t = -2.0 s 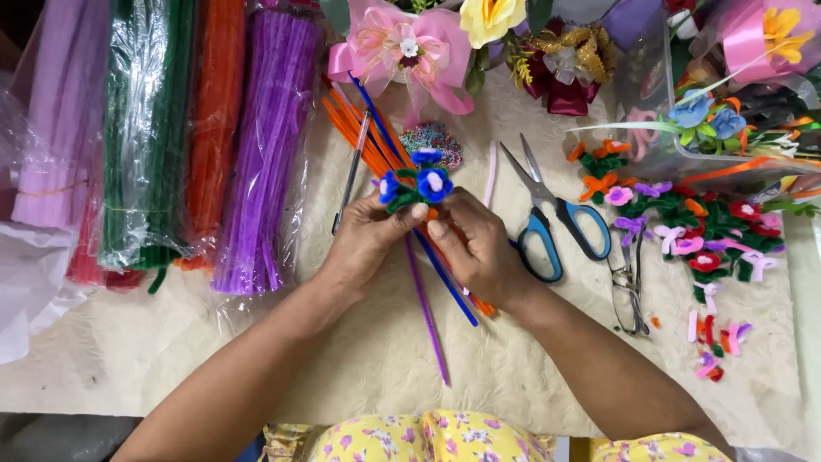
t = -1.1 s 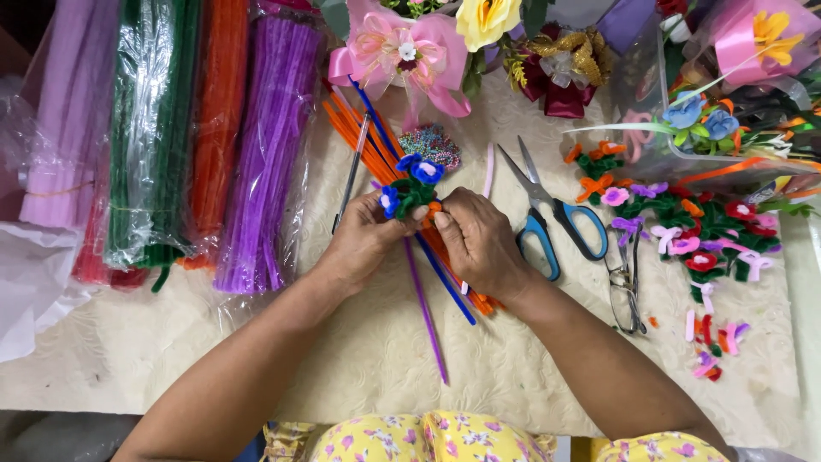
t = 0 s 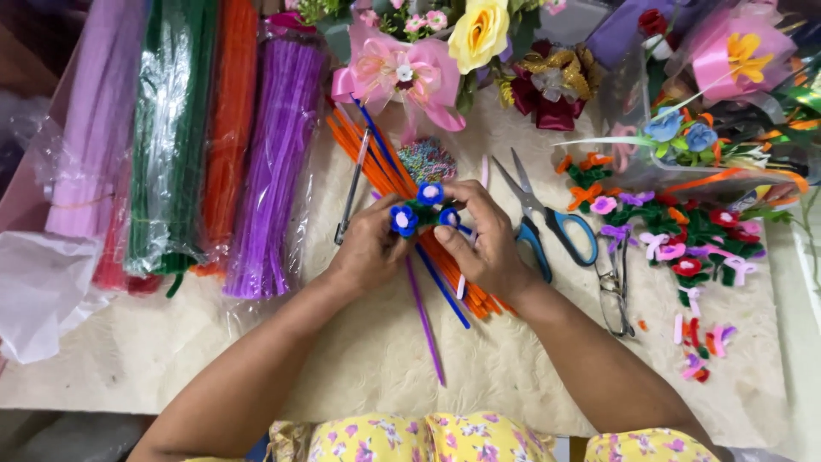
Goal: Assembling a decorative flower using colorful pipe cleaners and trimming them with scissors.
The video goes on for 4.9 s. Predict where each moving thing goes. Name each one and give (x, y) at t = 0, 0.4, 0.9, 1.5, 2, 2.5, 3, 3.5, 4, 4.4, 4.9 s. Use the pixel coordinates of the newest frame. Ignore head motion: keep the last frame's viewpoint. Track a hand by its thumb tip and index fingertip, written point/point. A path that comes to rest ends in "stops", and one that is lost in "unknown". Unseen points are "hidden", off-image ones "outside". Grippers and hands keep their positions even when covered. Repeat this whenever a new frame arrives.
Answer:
blue pipe cleaner flower bouquet: (425, 212) (425, 210) (431, 221) (426, 204) (424, 207) (415, 199) (420, 199) (421, 200) (416, 198) (426, 197) (428, 194)
left hand: (418, 228)/(414, 226) (414, 232)/(406, 236) (425, 244)/(421, 237) (415, 227)/(424, 220) (415, 228)/(423, 223) (436, 217)/(432, 216) (437, 232)/(436, 213) (429, 222)/(427, 210) (421, 218)/(422, 222) (424, 216)/(430, 211) (426, 221)/(424, 212)
right hand: (438, 227)/(436, 190) (438, 224)/(449, 170) (417, 235)/(405, 207) (440, 222)/(444, 193) (436, 229)/(439, 207) (429, 227)/(432, 223) (438, 223)/(437, 230) (432, 225)/(432, 228) (429, 228)/(426, 229) (437, 225)/(433, 228) (440, 218)/(434, 221)

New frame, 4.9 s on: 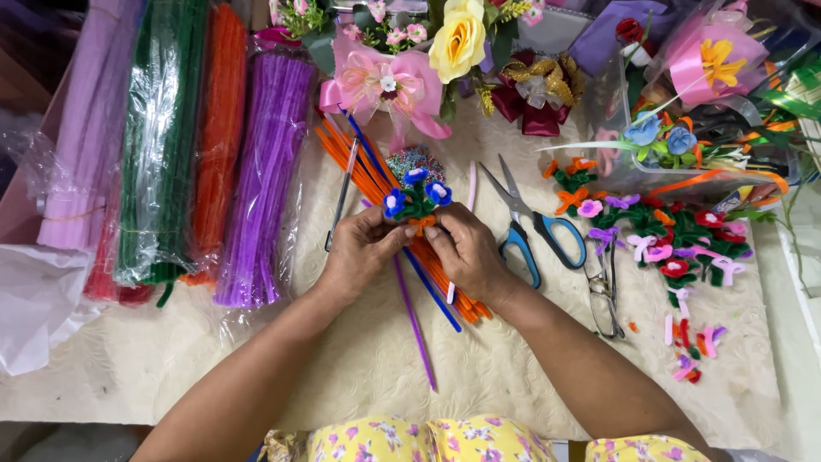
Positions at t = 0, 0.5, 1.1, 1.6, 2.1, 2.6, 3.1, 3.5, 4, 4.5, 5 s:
blue pipe cleaner flower bouquet: (417, 200) (421, 208) (409, 219) (413, 223) (423, 206) (420, 209) stops
left hand: (415, 227)/(414, 219) (417, 238)/(414, 223) (409, 233)/(407, 232) (403, 239)/(406, 228) (422, 232)/(411, 219) (420, 227)/(405, 216) (411, 234)/(404, 229) (423, 237)/(408, 215) (414, 229)/(402, 229) (425, 232)/(409, 222) (419, 231)/(400, 234)
right hand: (428, 224)/(423, 227) (430, 225)/(419, 219) (421, 235)/(425, 239) (420, 239)/(425, 241) (426, 226)/(418, 214) (419, 230)/(409, 223) stops

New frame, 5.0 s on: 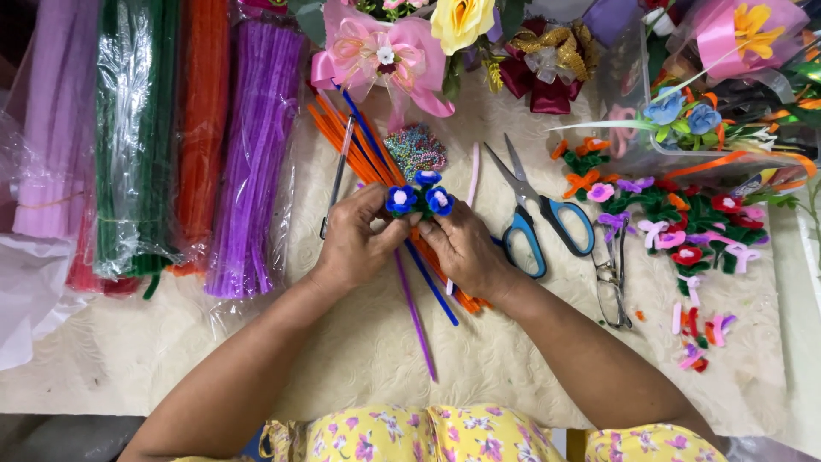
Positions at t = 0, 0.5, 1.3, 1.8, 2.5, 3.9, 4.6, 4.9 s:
blue pipe cleaner flower bouquet: (419, 198) (415, 212) (411, 212) (420, 199) (425, 188) (418, 193) stops
left hand: (418, 216)/(398, 219) (405, 215)/(417, 197) (406, 213)/(409, 204) (424, 230)/(417, 203) (418, 214)/(423, 206) (410, 231)/(418, 206) stops
right hand: (416, 221)/(408, 214) (427, 231)/(403, 224) (416, 231)/(397, 219) (421, 220)/(410, 215) (434, 216)/(422, 221) (431, 211)/(422, 219) (415, 221)/(411, 219) (415, 221)/(406, 219)

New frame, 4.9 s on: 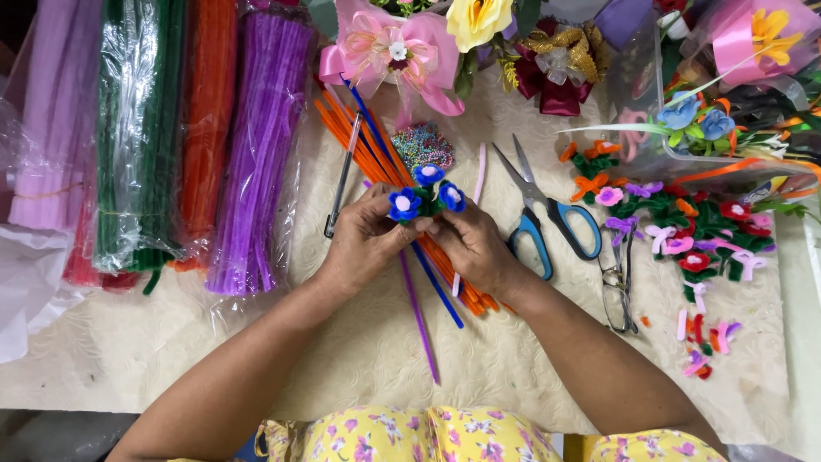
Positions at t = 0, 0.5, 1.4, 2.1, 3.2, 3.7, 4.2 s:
left hand: (426, 220)/(423, 207) (422, 220)/(412, 222) (418, 226)/(402, 229) (413, 214)/(400, 223) (414, 212)/(400, 214) (417, 217)/(397, 224) (419, 218)/(398, 228)
right hand: (423, 222)/(414, 220) (456, 233)/(442, 203) (445, 226)/(432, 198) (421, 244)/(402, 224) (447, 222)/(443, 197) (433, 231)/(409, 221) (447, 223)/(444, 196)

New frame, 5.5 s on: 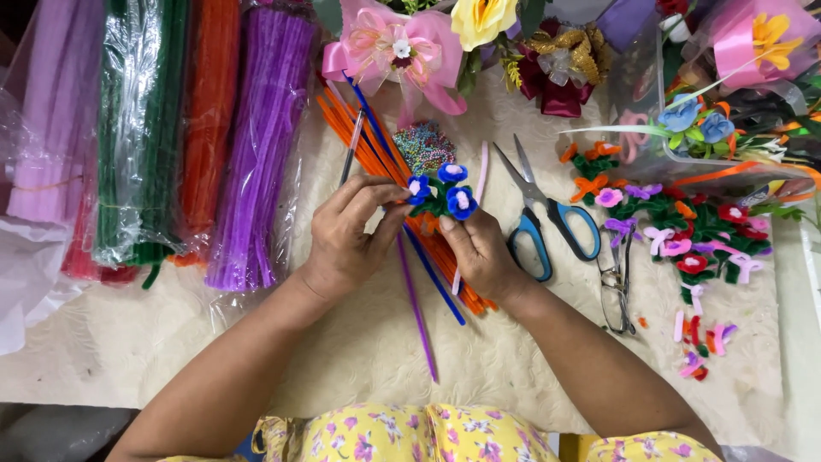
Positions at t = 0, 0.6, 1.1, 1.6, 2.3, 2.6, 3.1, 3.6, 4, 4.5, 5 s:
blue pipe cleaner flower bouquet: (440, 195) (435, 201) (433, 205) (445, 191) (435, 195) (444, 189) (427, 196) (430, 205) (426, 204) (423, 197) (411, 186)
left hand: (411, 201)/(409, 191) (409, 203)/(405, 203) (399, 198)/(396, 204) (419, 209)/(416, 200) (420, 227)/(429, 222) (421, 211)/(410, 189) (432, 210)/(433, 221) (419, 224)/(425, 216) (419, 219)/(409, 222) (431, 213)/(421, 213) (419, 204)/(411, 197)
right hand: (448, 223)/(432, 225) (443, 222)/(431, 205) (440, 226)/(432, 195) (446, 215)/(425, 198) (441, 222)/(420, 218) (453, 218)/(432, 208) (435, 223)/(420, 228) (453, 204)/(432, 216) (451, 215)/(440, 226) (448, 218)/(438, 212) (454, 199)/(434, 206)

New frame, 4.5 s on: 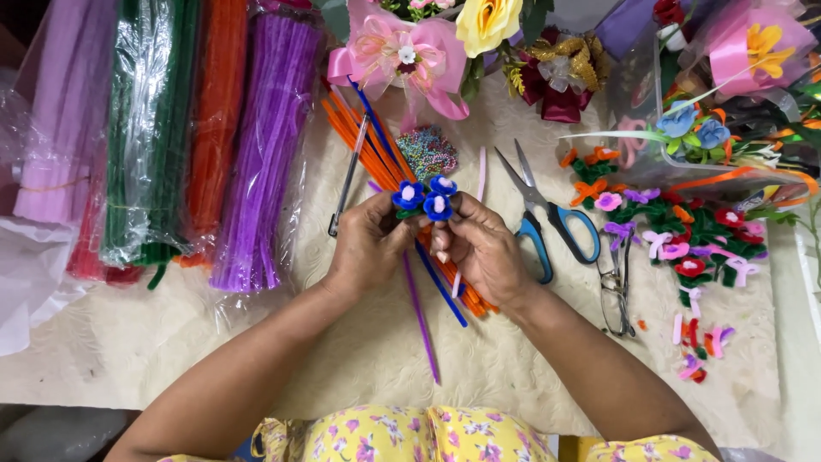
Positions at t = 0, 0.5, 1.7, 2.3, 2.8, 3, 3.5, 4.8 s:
left hand: (433, 215)/(423, 215) (421, 207)/(413, 200) (423, 209)/(418, 203) (420, 213)/(422, 210) (418, 215)/(422, 214) (417, 216)/(421, 213) (443, 231)/(439, 213) (439, 216)/(437, 208)
right hand: (450, 221)/(439, 215) (455, 202)/(435, 209) (438, 216)/(433, 219) (431, 228)/(436, 230) (440, 230)/(437, 233) (431, 226)/(427, 233) (447, 214)/(436, 219) (445, 217)/(426, 221)

